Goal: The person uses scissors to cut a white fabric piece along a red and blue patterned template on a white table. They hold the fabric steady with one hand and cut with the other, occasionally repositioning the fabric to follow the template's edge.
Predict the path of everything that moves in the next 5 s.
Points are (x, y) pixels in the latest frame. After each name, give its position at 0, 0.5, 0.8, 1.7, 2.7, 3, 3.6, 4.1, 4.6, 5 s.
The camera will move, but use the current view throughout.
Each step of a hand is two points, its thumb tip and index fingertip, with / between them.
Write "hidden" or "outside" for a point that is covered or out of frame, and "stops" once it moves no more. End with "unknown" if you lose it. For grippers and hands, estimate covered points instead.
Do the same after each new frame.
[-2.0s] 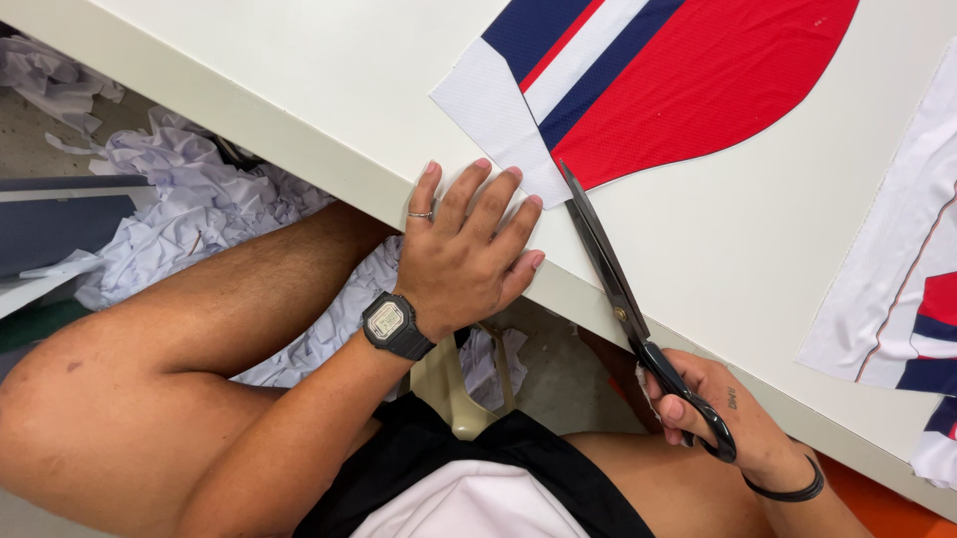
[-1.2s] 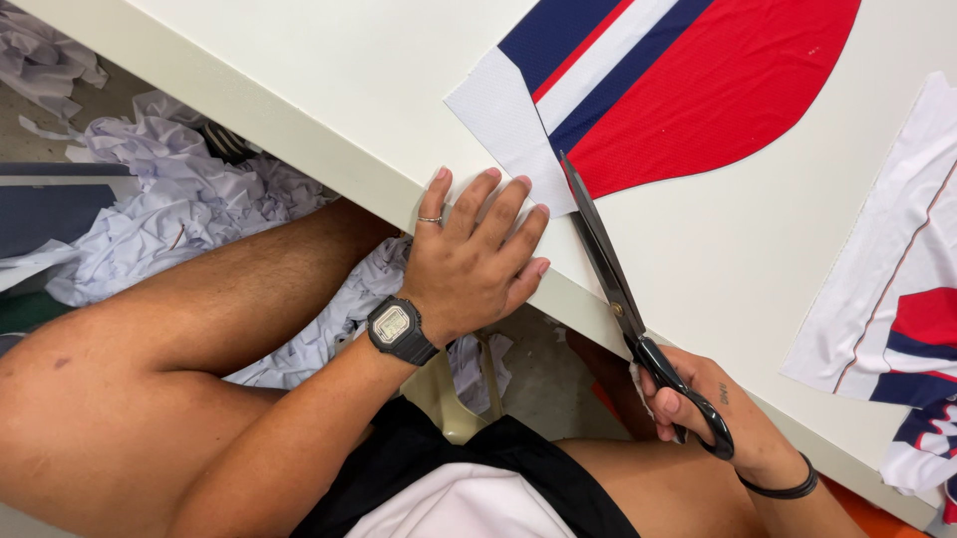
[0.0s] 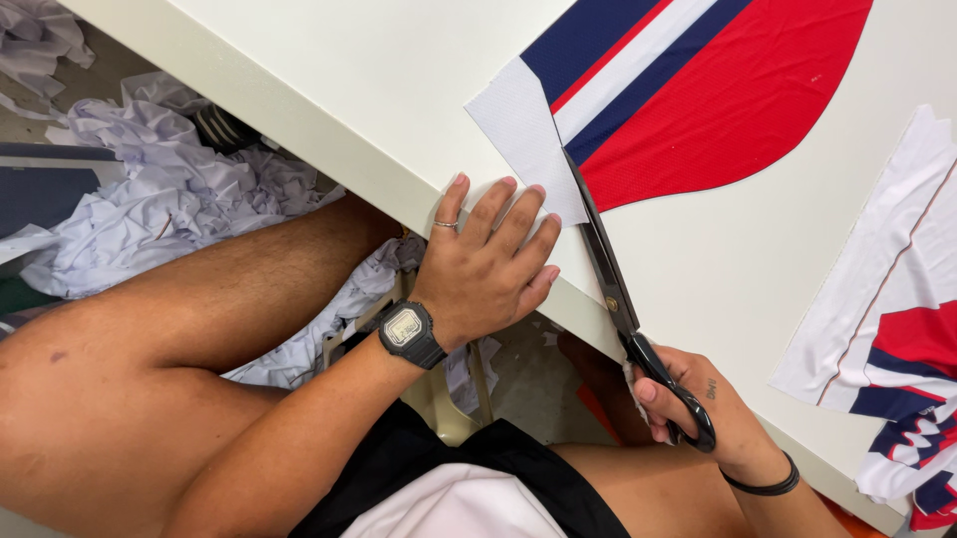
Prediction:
black-handled tailor scissors: (616, 305) (612, 284) (612, 283) (609, 261) (602, 247) (592, 236) (591, 218) (611, 203) (631, 181) (639, 183)
left hand: (552, 264)/(549, 217) (552, 268)/(549, 221) (551, 269)/(548, 220) (550, 267)/(547, 217) (546, 265)/(542, 218) (521, 201)/(512, 153) (505, 195)/(496, 148) (509, 192)/(500, 144) (515, 188)/(503, 140) unknown
right hand: (640, 380)/(645, 397) (644, 358)/(643, 380) (646, 354)/(647, 378) (648, 332)/(642, 355) (637, 316)/(635, 344) (637, 304)/(633, 331) (636, 281)/(638, 308) (648, 272)/(660, 287) (672, 250)/(698, 258) (670, 248)/(705, 256)

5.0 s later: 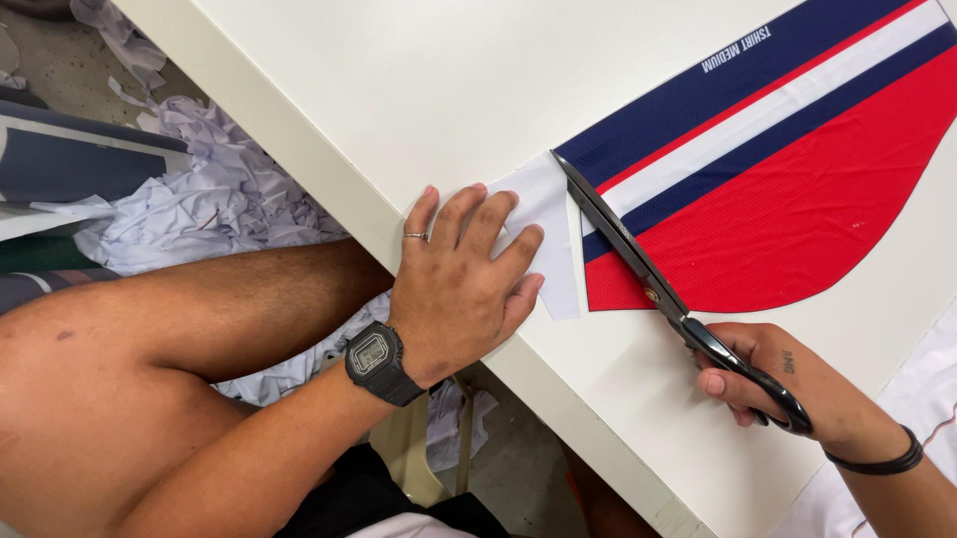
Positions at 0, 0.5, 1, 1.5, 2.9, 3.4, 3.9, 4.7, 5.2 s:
black-handled tailor scissors: (661, 293) (653, 288) (674, 362) (786, 524) (893, 484) outside (908, 415) (901, 400) (589, 516)
red, navy and white sleeve panel: (769, 172) (769, 172) (769, 172) (631, 79) hidden hidden hidden hidden hidden
small white fabric offcut: (524, 222) (511, 227) (405, 141) hidden hidden hidden hidden hidden hidden
white fabric with red and navy sleeve print: (927, 411) (927, 411) (927, 411) (927, 411) (709, 357) (757, 319) (939, 339) (812, 309) (867, 350)
right hand: (680, 370)/(717, 384) (691, 367)/(709, 379) (650, 491)/(670, 481) outside (802, 513)/(838, 529) (950, 423)/outside (842, 442)/(880, 462) (822, 439)/(864, 465) outside

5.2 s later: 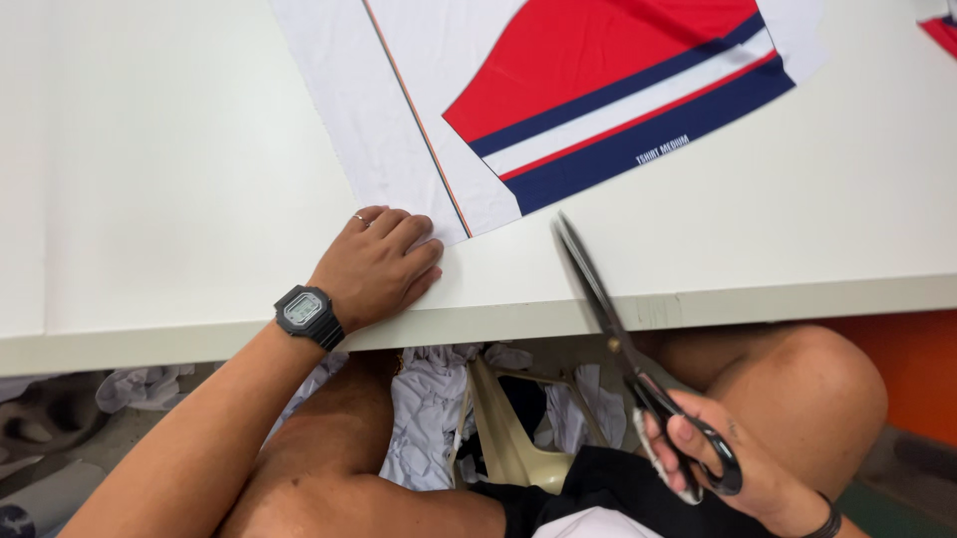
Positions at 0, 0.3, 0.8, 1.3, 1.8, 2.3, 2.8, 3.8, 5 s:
black-handled tailor scissors: (619, 344) (593, 334) (575, 329) (578, 331) (590, 334) (603, 309) (607, 301) (585, 280) (571, 258)
white fabric with red and navy sleeve print: (583, 67) (586, 75) (561, 97) (561, 97) (561, 97) (583, 86) (584, 78) stops
left hand: (435, 270)/(432, 250) (437, 269)/(439, 241) (440, 272)/(443, 249) (443, 271)/(446, 250) (442, 275)/(445, 252) (481, 237)/(460, 233) (488, 242)/(464, 235) stops
right hand: (675, 418)/(654, 430) (632, 412)/(616, 425) (592, 401)/(589, 418) (591, 399)/(597, 426) (621, 405)/(615, 424) (649, 370)/(661, 396) (647, 358)/(668, 382) (627, 332)/(645, 359) (621, 302)/(631, 333)

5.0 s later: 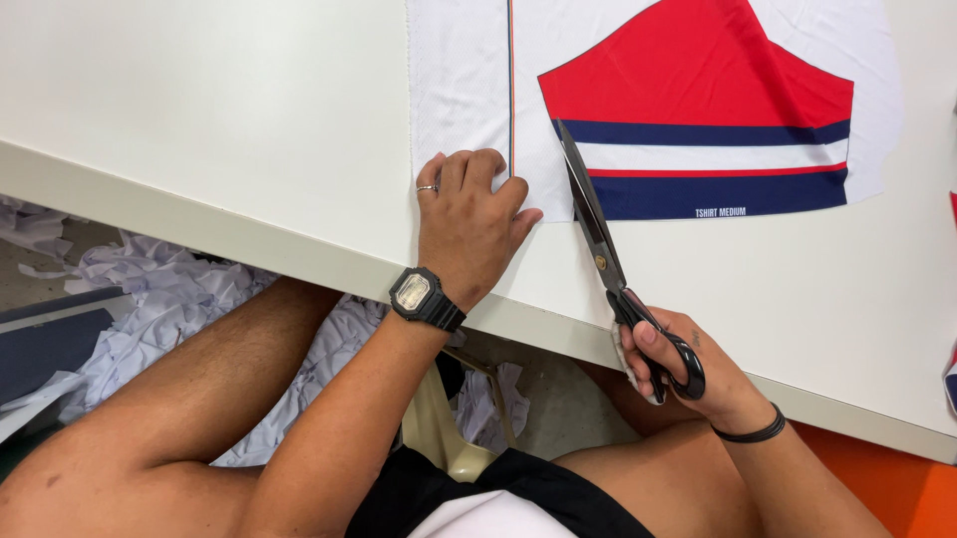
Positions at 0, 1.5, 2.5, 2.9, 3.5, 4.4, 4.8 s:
black-handled tailor scissors: (604, 262) (594, 237) (582, 201) (576, 196) (758, 301) outside (619, 103)
white fabric with red and navy sleeve print: (680, 93) (680, 93) (680, 93) (680, 93) (707, 87) (623, 4) outside
left hand: (532, 218)/(516, 198) (534, 218)/(518, 198) (535, 220)/(518, 200) (532, 216)/(515, 195) outside (430, 180)/(411, 116) (450, 237)/(424, 180)
right hand: (643, 321)/(627, 351) (642, 292)/(618, 327) (617, 249)/(601, 290) (602, 245)/(602, 284) (711, 359)/(737, 357) (628, 81)/(697, 29) (611, 210)/(649, 178)

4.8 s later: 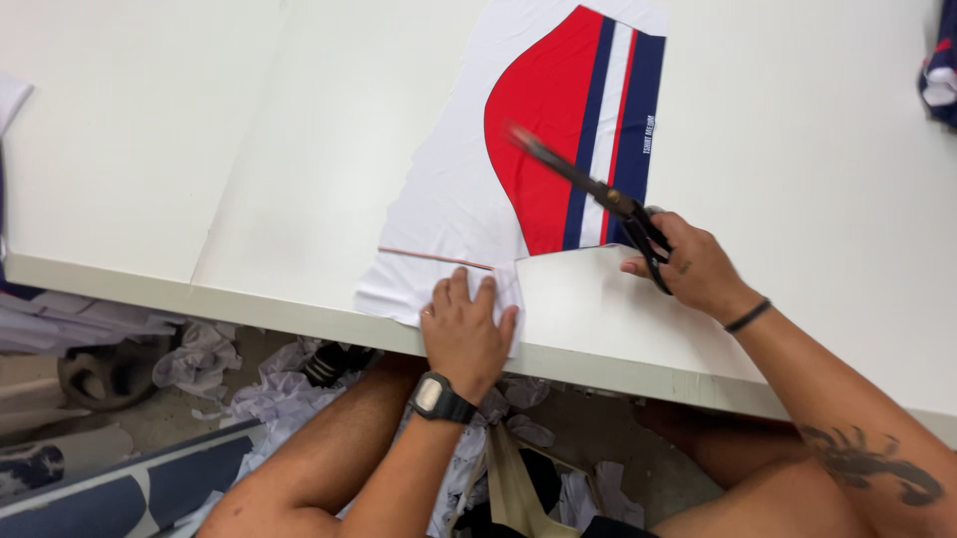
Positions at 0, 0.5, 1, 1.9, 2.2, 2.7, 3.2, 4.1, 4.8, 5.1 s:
black-handled tailor scissors: (610, 197) (627, 395) (593, 370) (587, 360) (588, 359) (583, 330) (585, 325) (579, 294) (569, 275) (566, 268)
white fabric with red and navy sleeve print: (546, 131) (564, 156) (555, 160) stops
left hand: (510, 307)/(487, 274) (530, 303)/(508, 266) stops
right hand: (626, 268)/(649, 241) (663, 461)/(647, 483) (618, 434)/(610, 456) (605, 416)/(609, 451) (609, 409)/(610, 447) (610, 376)/(607, 410) (607, 369)/(619, 410) (604, 332)/(608, 369) (599, 307)/(602, 345) (593, 298)/(600, 337)

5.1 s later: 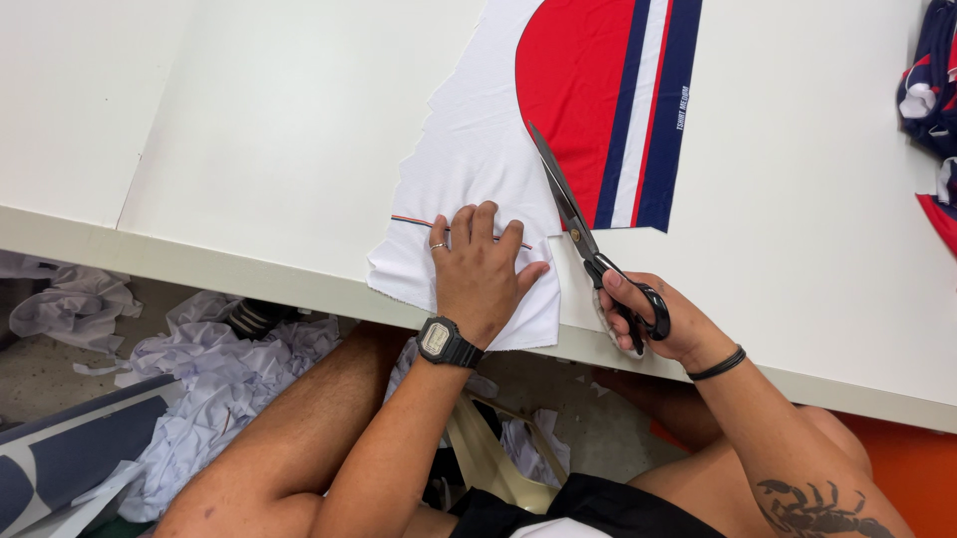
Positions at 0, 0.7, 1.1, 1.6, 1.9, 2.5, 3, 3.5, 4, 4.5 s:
black-handled tailor scissors: (580, 235) (570, 228) (562, 214) (552, 212) (624, 226) (683, 188) (622, 341) (612, 302) (612, 290) (599, 283)
white fabric with red and navy sleeve print: (573, 108) (573, 108) (573, 108) (575, 91) (585, 104) (591, 138) (604, 133) (589, 149) stops
left hand: (542, 271)/(516, 231) (542, 271)/(516, 233) (540, 271)/(514, 233) (527, 257)/(509, 230) (395, 97)/(369, 100) (490, 274)/(479, 236) (502, 249)/(492, 219) (498, 254)/(497, 224) stops
right hand: (610, 269)/(608, 309) (594, 265)/(591, 304) (583, 249)/(581, 289) (573, 253)/(579, 291) (608, 311)/(649, 305) (678, 268)/(709, 249) (644, 397)/(656, 424) (634, 353)/(652, 378) (628, 344)/(654, 369) (623, 336)/(644, 367)

